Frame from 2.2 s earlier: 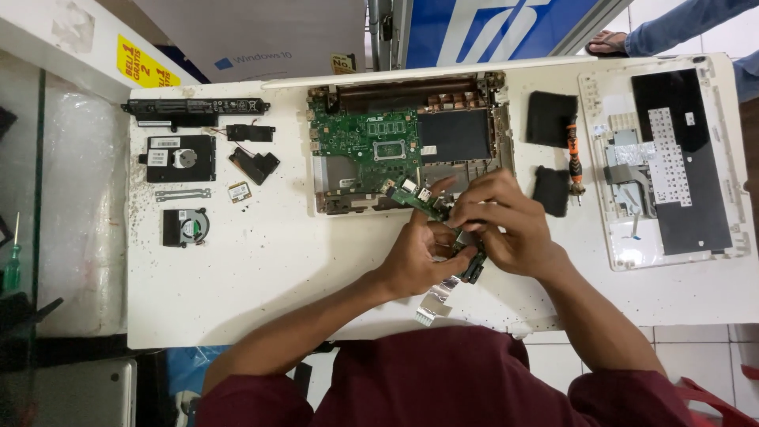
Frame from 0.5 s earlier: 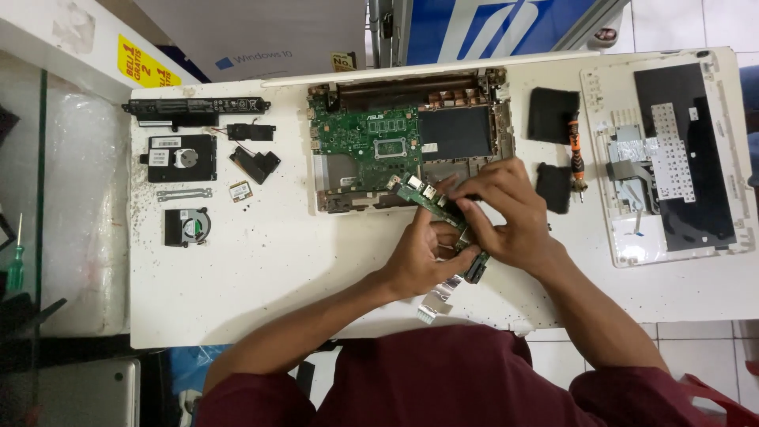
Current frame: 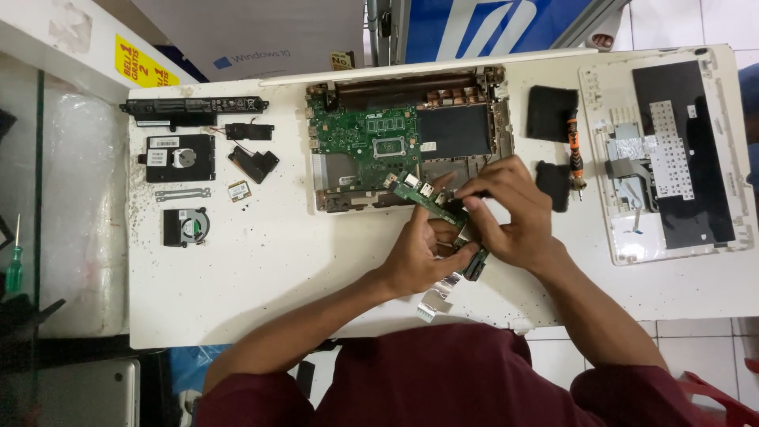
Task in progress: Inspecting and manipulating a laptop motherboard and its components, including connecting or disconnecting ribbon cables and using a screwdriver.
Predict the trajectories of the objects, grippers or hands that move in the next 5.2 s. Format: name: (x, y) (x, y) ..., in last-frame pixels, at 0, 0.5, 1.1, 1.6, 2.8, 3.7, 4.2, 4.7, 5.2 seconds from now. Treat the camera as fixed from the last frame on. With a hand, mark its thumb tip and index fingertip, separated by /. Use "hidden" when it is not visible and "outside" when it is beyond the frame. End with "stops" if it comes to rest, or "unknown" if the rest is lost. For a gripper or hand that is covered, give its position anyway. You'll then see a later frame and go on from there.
narrow green port board with ribbon cable: (452, 217) (451, 216) (445, 211) (447, 211) (444, 217) (445, 217) (434, 207) (443, 222) (444, 224)
small black sponge piece: (453, 203) (454, 198) (454, 203) (458, 198) (437, 211) (432, 200) (439, 211) (411, 203) (404, 208)
left hand: (473, 251)/(449, 176) (468, 252)/(444, 185) (461, 244)/(437, 178) (471, 245)/(445, 172) (471, 253)/(447, 180) (470, 252)/(443, 181) (461, 244)/(425, 167) (473, 256)/(447, 191) (470, 256)/(449, 209)
right hand: (462, 198)/(456, 195) (467, 190)/(456, 192) (466, 198)/(461, 198) (472, 196)/(466, 196) (445, 205)/(442, 204) (439, 202)/(438, 196) (440, 219)/(438, 216) (419, 202)/(420, 198) (412, 208)/(410, 212)

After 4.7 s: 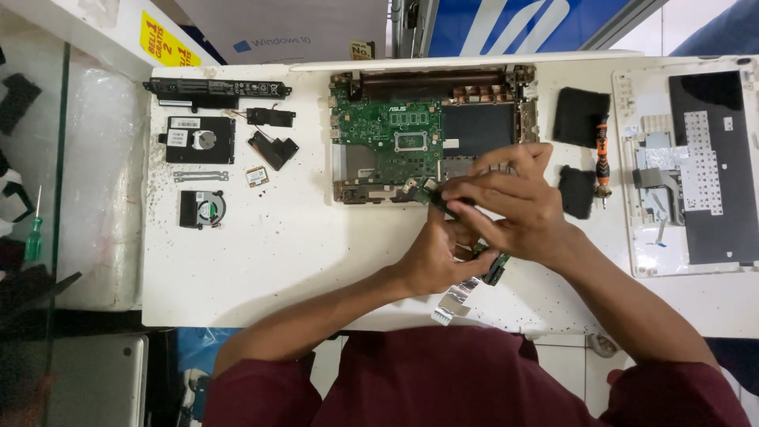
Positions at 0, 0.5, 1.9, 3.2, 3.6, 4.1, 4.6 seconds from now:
small black sponge piece: (439, 199) (433, 205) (426, 175) (421, 181) (423, 196) (429, 179) (430, 176)
left hand: (495, 257)/(472, 189) (490, 257)/(472, 208) stops
right hand: (448, 199)/(449, 195) (442, 205)/(439, 209) (428, 169)/(428, 167) (421, 177)/(421, 176) (410, 200)/(411, 198) (429, 177)/(432, 177) (428, 172)/(429, 169)

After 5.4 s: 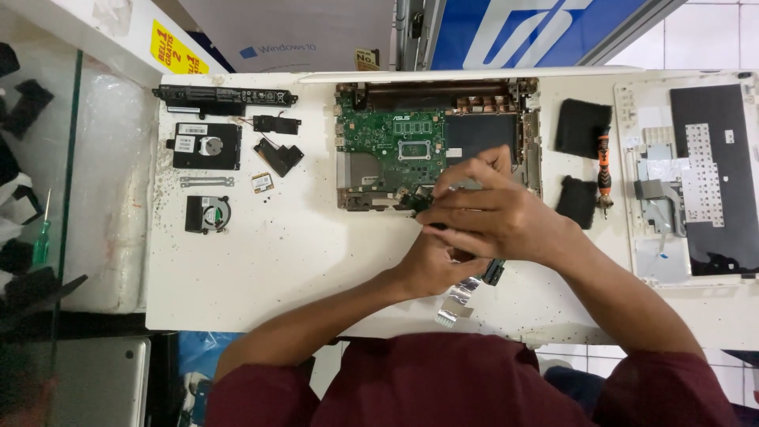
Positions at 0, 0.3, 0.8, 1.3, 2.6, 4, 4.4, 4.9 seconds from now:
narrow green port board with ribbon cable: (463, 228) (463, 227) (462, 225) (463, 223) (460, 216) (457, 212) (447, 211) (448, 208)
small black sponge piece: (432, 224) (426, 213) (428, 207) (445, 187) (451, 185) (453, 186) (449, 210) (463, 192)
left hand: (479, 257)/(485, 240) (489, 255)/(494, 248) (489, 256)/(489, 224) (488, 257)/(471, 211) (476, 251)/(458, 206) (482, 246)/(454, 179) (483, 244)/(446, 168) (479, 242)/(445, 169)
right hand: (423, 233)/(425, 225) (433, 226)/(437, 218) (431, 220)/(435, 215) (444, 193)/(449, 191) (455, 187)/(459, 187) (459, 188)/(465, 191) (448, 214)/(454, 212) (464, 189)/(464, 187)

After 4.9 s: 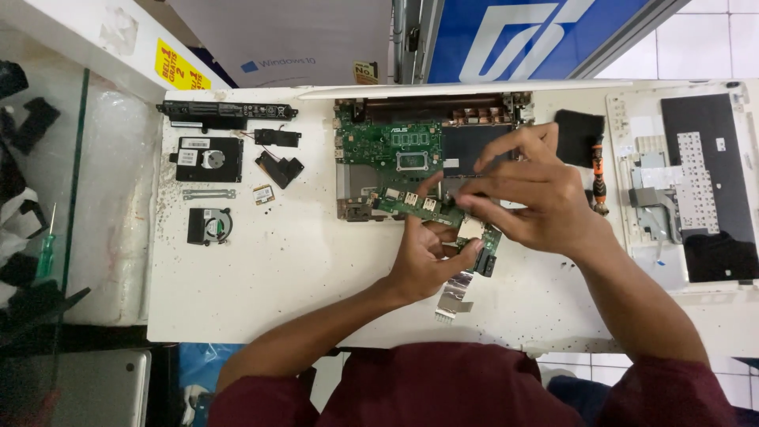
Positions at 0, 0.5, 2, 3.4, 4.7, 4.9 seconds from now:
narrow green port board with ribbon cable: (445, 217) (442, 215) (439, 217) (454, 226) (457, 235) (459, 235)
small black sponge piece: (458, 202) (456, 199) (440, 216) (448, 205) (423, 220) (421, 216)
left hand: (476, 251)/(441, 179) (472, 247)/(435, 179) (477, 252)/(439, 180) (483, 262)/(471, 225) (485, 266)/(486, 255) (488, 268)/(480, 251)
right hand: (459, 199)/(459, 197) (459, 199)/(462, 196) (441, 219)/(445, 216) (450, 204)/(452, 204) (427, 230)/(430, 226) (427, 222)/(427, 220)

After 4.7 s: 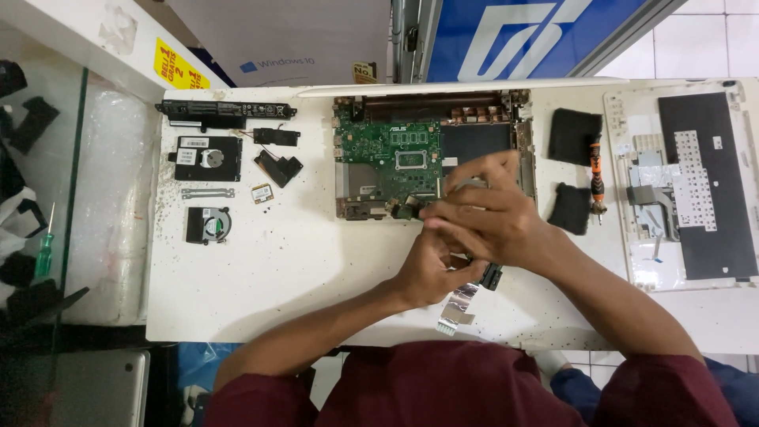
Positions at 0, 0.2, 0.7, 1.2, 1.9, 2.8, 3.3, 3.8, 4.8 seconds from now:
small black sponge piece: (422, 215) (420, 211) (429, 192) (417, 206) (421, 209) (439, 190) (429, 211) (438, 204) (425, 210)
left hand: (484, 262)/(485, 251) (487, 264)/(480, 247) (484, 260)/(477, 232) (490, 265)/(481, 240) (494, 264)/(482, 238) (483, 266)/(471, 242) (492, 263)/(480, 230) stops
right hand: (426, 225)/(430, 221) (427, 217)/(427, 215) (433, 185)/(432, 185) (420, 204)/(421, 202) (421, 198)/(419, 195) (438, 187)/(442, 184) (430, 215)/(431, 211) (441, 205)/(440, 206) (424, 214)/(431, 212)

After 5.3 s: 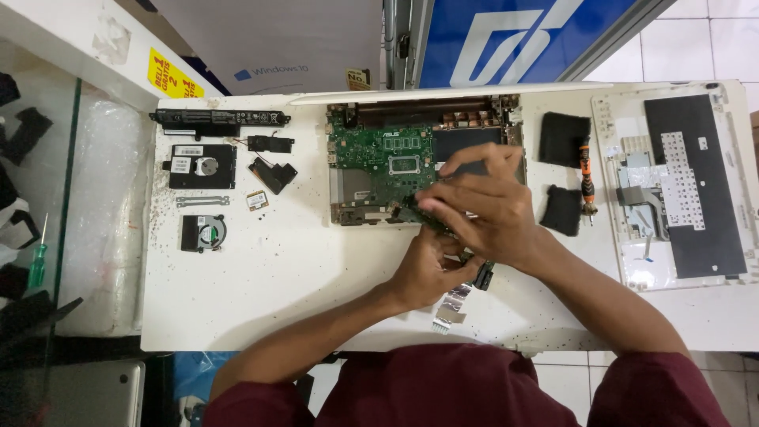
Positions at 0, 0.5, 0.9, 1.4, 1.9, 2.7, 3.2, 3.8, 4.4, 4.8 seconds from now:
narrow green port board with ribbon cable: (452, 232) (452, 235) (452, 235) (447, 229) (450, 236) (444, 231) (443, 229) (443, 226) (436, 219) (437, 222)
small black sponge piece: (415, 203) (408, 207) (408, 217) (417, 215) (417, 223) (421, 224) (423, 224) (423, 225) (432, 223) (430, 227)
left hand: (482, 262)/(471, 232) (481, 266)/(472, 239) (480, 263)/(475, 242) (478, 258)/(466, 232) (476, 264)/(471, 235) (474, 264)/(471, 236) (473, 261)/(468, 231) (476, 257)/(468, 230) (470, 249)/(459, 211) (466, 258)/(453, 222)
right hand: (423, 200)/(423, 199) (413, 209)/(414, 207) (412, 218)/(410, 215) (419, 214)/(419, 213) (417, 219)/(420, 219) (422, 228)/(423, 224) (427, 224)/(433, 223) (424, 222)/(425, 218) (433, 225)/(433, 222) (435, 222)/(432, 224)

